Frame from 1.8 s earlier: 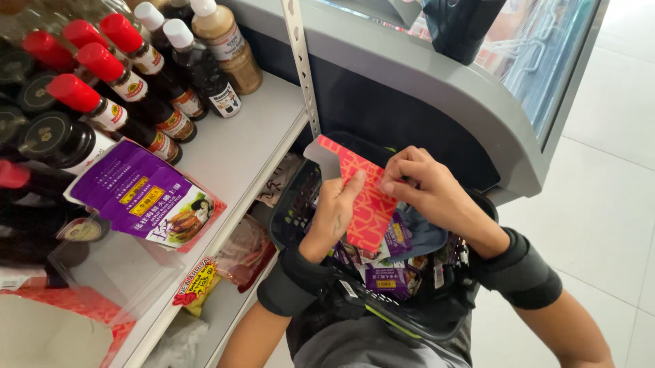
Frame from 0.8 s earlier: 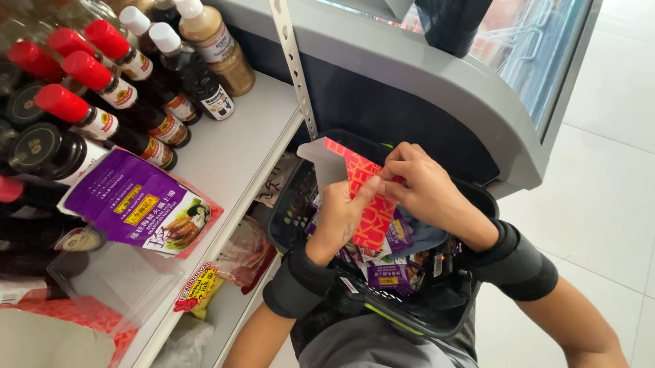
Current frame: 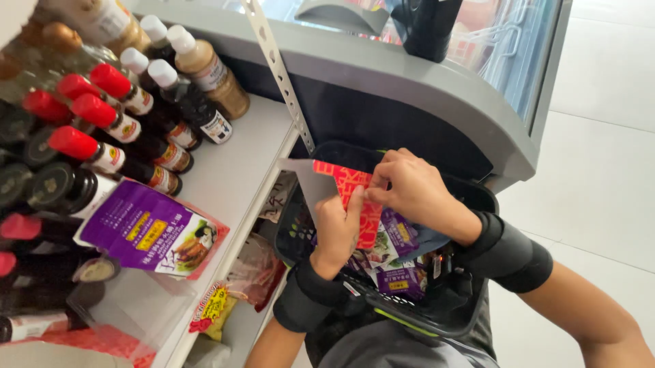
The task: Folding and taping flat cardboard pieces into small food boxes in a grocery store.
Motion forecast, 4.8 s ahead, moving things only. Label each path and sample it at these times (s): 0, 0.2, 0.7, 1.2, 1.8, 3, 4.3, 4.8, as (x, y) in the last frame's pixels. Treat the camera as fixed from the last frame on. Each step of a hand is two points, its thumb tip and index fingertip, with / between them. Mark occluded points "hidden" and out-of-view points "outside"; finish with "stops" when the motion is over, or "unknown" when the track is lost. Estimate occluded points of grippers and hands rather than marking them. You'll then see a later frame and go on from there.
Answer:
red patterned cardboard box with white interior: (341, 196) (339, 196) (346, 194) (338, 197) (331, 195) (289, 155) (367, 149) (286, 119)
left hand: (361, 189)/(359, 198) (357, 191)/(364, 198) (353, 191)/(364, 186) (338, 188)/(357, 184) (321, 177)/(340, 175) (337, 212)/(320, 181) (371, 196)/(372, 161) (324, 186)/(316, 158)
right hand: (369, 194)/(384, 193) (364, 201)/(387, 196) (369, 199)/(378, 130) (365, 196)/(349, 158) (348, 182)/(341, 149) (324, 199)/(350, 120) (377, 227)/(448, 115) (376, 199)/(438, 97)

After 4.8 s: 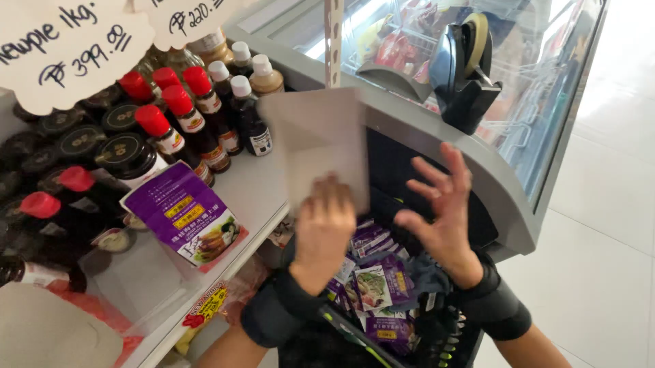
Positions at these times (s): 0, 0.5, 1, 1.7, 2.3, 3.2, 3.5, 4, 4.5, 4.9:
red patterned cardboard box with white interior: (321, 148) (240, 178) stops
strip of clear tape: hidden hidden hidden (466, 87) (463, 90) (454, 129) (336, 160) hidden hidden hidden
left hand: (341, 212)/(340, 186) (271, 219)/(268, 199) (385, 209)/(375, 181) (451, 80)/(438, 69) (462, 81)/(439, 77) (440, 90)/(415, 69) (321, 229)/(310, 208) (279, 219)/(271, 208) (282, 219)/(277, 218) (278, 216)/(270, 209)
right hand: (391, 229)/(455, 151) (494, 72)/(476, 81) (483, 71)/(478, 78) (472, 93)/(469, 98) (462, 101)/(459, 108) (459, 132)/(457, 131) (348, 166)/(347, 160) (260, 197)/(256, 193) (260, 189)/(262, 188) (258, 195)/(263, 193)

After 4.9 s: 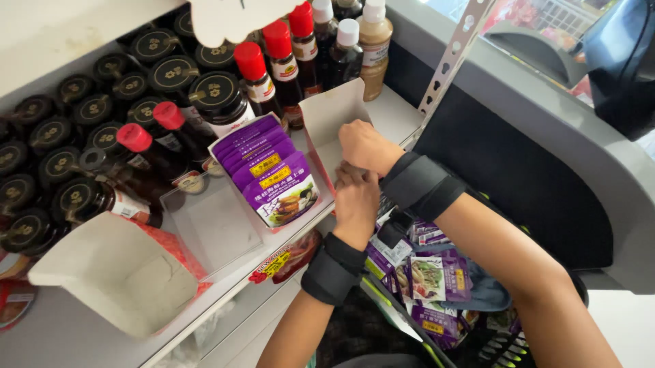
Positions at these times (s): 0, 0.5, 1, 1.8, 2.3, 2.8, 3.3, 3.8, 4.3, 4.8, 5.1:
red patterned cardboard box with white interior: (336, 130) (336, 128) (329, 128) (350, 115) (353, 136) stops
left hand: (365, 178)/(358, 169) (368, 180)/(363, 174) (368, 179)/(361, 171) (352, 144)/(351, 139) (343, 111)/(347, 95) (327, 129)/(331, 123) (326, 134)/(329, 122) (329, 132)/(330, 123) (331, 135)/(333, 124) (329, 129)/(329, 126) (330, 130)/(328, 124)
right hand: (348, 151)/(353, 150) (348, 144)/(354, 152) (346, 141)/(349, 146) (353, 153)/(351, 147) (353, 143)/(356, 138) (355, 142)/(354, 145) (355, 143)/(356, 141) (353, 145)/(356, 146) (350, 141)/(353, 141) (344, 146)/(361, 143) (371, 139)/(372, 140)

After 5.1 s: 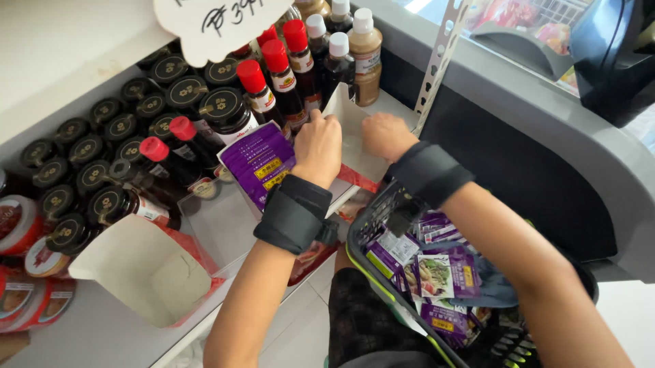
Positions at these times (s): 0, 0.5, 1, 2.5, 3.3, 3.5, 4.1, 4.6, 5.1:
red patterned cardboard box with white interior: (350, 136) (350, 135) (349, 136) (373, 136) stops
strip of clear tape: hidden hidden hidden outside outside outside outside outside (569, 116)
left hand: (330, 134)/(328, 128) (328, 135)/(328, 128) (329, 136)/(329, 129) (648, 89)/(653, 60) outside/(632, 67) outside/(639, 71) outside/(638, 72) outside/(627, 76) (507, 173)/(503, 144)
right hand: (373, 139)/(375, 140) (385, 160)/(350, 131) (372, 158)/(346, 141) outside outside outside outside outside (581, 114)/(582, 109)

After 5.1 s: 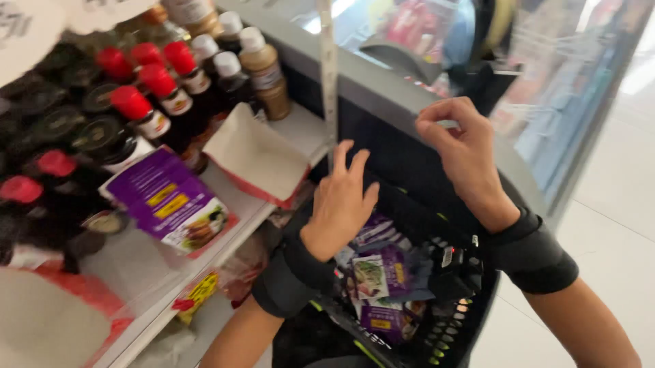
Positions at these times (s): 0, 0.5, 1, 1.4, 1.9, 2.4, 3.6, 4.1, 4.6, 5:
left hand: (378, 182)/(370, 154) (320, 234)/(323, 209) (268, 216)/(261, 195) (293, 212)/(226, 160) (297, 210)/(225, 167) (295, 208)/(227, 167) (297, 208)/(226, 167) (297, 208)/(227, 166) (294, 206)/(228, 165) (292, 202)/(226, 166)
right hand: (428, 121)/(429, 116) (283, 162)/(279, 154) (286, 183)/(285, 178) (284, 184)/(284, 184) (288, 180)/(286, 182) (280, 179)/(286, 179) (285, 185)/(293, 180) stops

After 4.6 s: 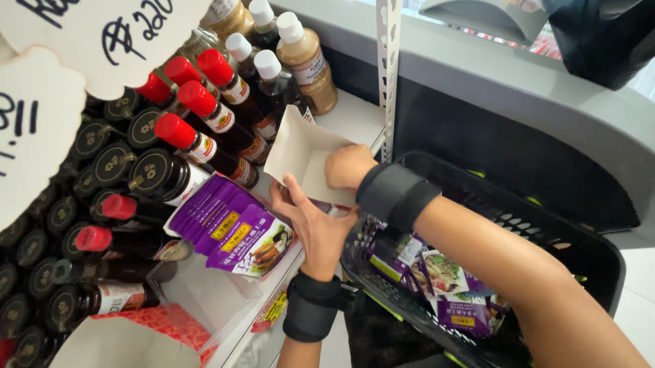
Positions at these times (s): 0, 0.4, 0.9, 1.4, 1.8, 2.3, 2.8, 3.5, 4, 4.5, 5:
red patterned cardboard box with white interior: (309, 160) (309, 160) (313, 160) (312, 161) (312, 164) (308, 161) (299, 165) (299, 135) stops
left hand: (354, 204)/(283, 174) (352, 199)/(282, 175) (357, 203)/(286, 175) (358, 205)/(285, 173) (362, 199)/(279, 176) (359, 202)/(280, 175) (352, 209)/(275, 177) (564, 143)/(542, 61) (623, 32)/(617, 1) outside/(591, 16) outside/(597, 4)
right hand: (338, 178)/(340, 173) (338, 175)/(340, 171) (339, 172)/(339, 171) (338, 192)/(339, 174) (346, 181)/(344, 175) (333, 183)/(333, 174) (324, 178)/(321, 173) outside outside (648, 20)/(645, 17) (632, 35)/(623, 32)

